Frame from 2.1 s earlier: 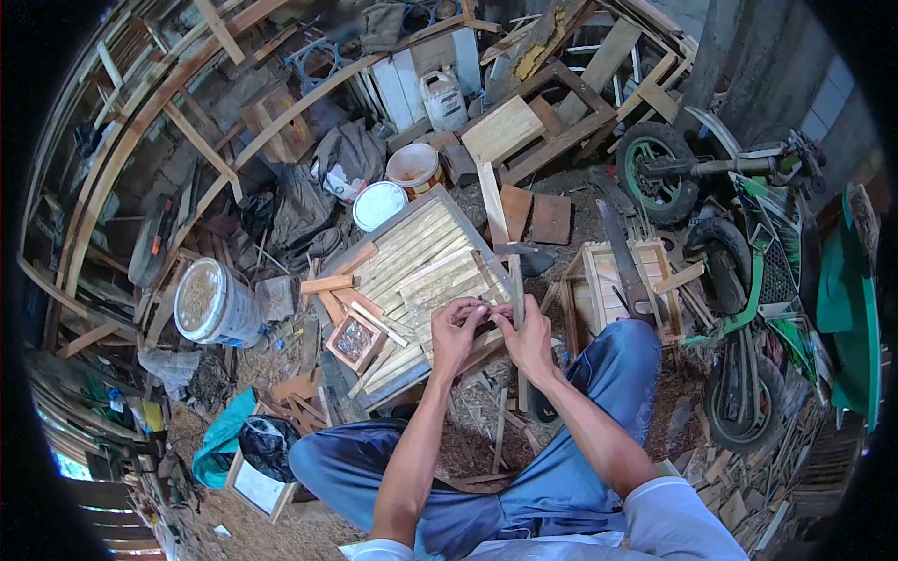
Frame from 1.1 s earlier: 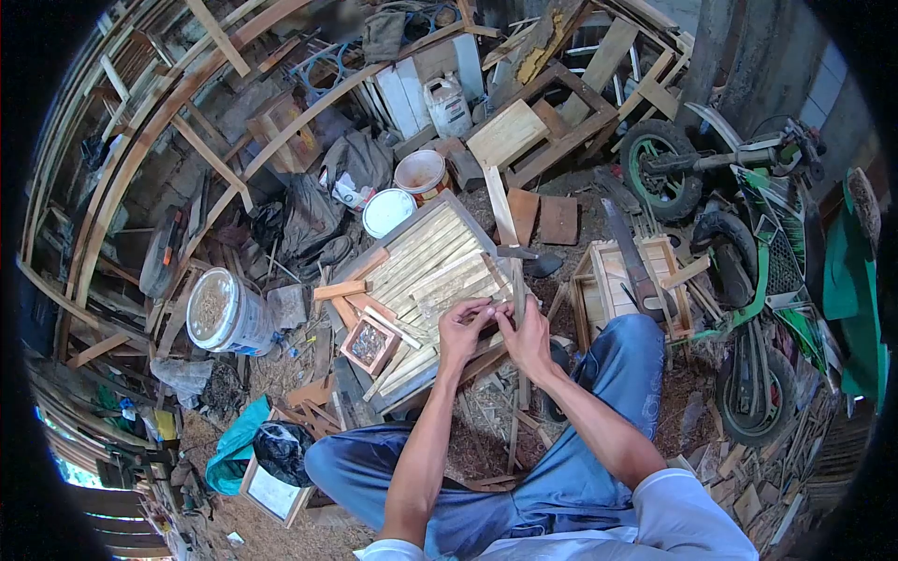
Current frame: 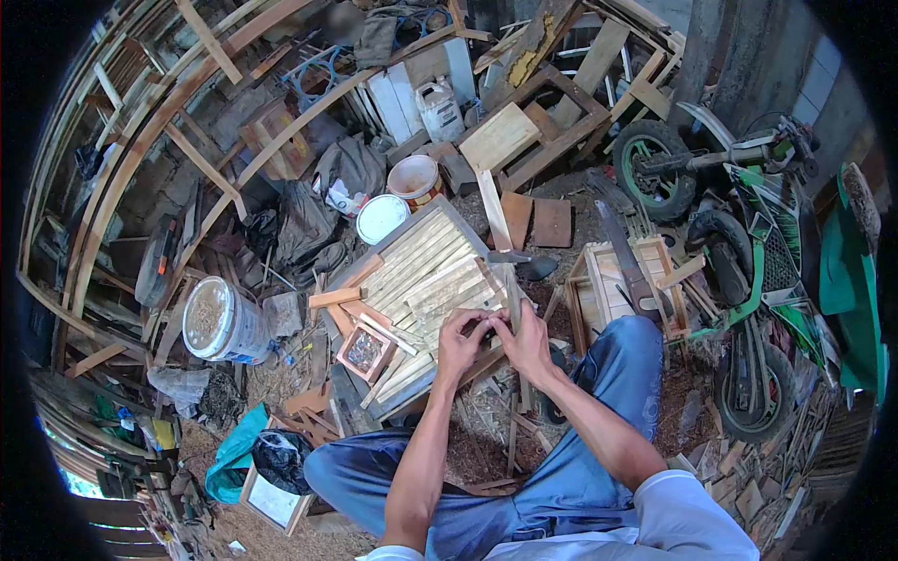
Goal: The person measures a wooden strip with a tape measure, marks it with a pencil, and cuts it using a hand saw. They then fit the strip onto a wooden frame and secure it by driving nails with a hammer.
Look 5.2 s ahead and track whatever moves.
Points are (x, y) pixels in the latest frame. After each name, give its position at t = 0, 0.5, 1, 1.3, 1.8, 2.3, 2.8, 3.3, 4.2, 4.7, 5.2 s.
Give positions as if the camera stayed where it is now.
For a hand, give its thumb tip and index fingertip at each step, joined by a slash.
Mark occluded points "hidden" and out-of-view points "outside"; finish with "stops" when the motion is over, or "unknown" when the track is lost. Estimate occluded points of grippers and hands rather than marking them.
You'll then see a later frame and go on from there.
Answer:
wooden-handled claw hammer: (514, 299) (533, 303) (522, 305) (521, 306) (526, 318) (516, 327) (515, 326) (516, 323) (518, 325) (516, 325) (513, 319)
right hand: (499, 320)/(512, 311) (511, 327)/(524, 312) (508, 341)/(521, 313) (508, 341)/(520, 310) (523, 339)/(533, 329) (523, 349)/(534, 345) (521, 348)/(532, 342) (521, 347)/(532, 340) (526, 346)/(537, 339) (524, 345)/(537, 342) (520, 341)/(531, 334)

